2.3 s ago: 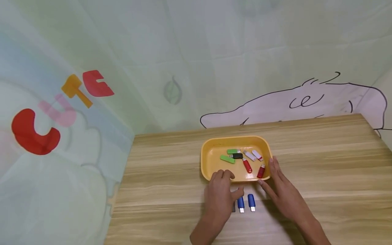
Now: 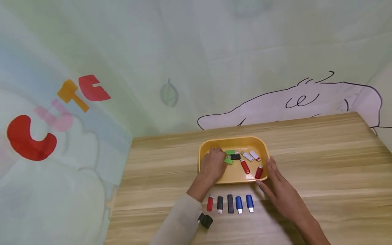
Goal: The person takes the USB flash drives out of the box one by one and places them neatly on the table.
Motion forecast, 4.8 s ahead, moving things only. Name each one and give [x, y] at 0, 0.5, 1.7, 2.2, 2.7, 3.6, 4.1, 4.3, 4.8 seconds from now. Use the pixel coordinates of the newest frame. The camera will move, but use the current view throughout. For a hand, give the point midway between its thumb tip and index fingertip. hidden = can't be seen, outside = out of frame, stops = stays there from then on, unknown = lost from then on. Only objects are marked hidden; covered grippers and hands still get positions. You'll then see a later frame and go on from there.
green capped USB drive: [228, 161] [228, 162] [234, 163] [236, 167] [239, 172] [247, 189] [249, 192] [250, 194] [254, 198]
left hand: [217, 160] [217, 160] [226, 163] [228, 167] [232, 173] [239, 189] [242, 194] [244, 197] [246, 201]

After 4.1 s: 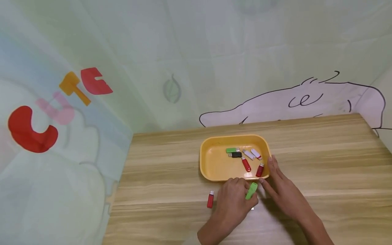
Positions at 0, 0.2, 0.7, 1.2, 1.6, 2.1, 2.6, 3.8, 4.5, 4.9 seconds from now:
green capped USB drive: [251, 191] [252, 192] [255, 196] [259, 195] [261, 195] [263, 195] hidden hidden hidden hidden
left hand: [244, 192] [245, 195] [247, 199] [251, 197] [252, 192] [253, 193] [253, 194] [256, 195] stops

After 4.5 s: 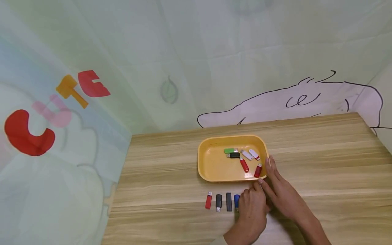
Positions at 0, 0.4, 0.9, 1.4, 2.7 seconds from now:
left hand: [254, 196] [254, 196] [244, 185] [222, 168] [204, 169]

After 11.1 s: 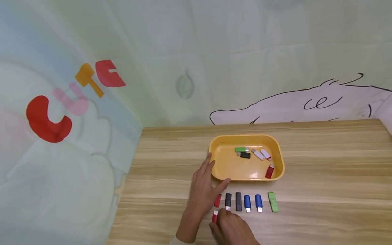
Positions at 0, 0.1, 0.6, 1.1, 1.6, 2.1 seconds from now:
right hand: [208, 221] [208, 221] [219, 206] [237, 182] [242, 170] [241, 157]

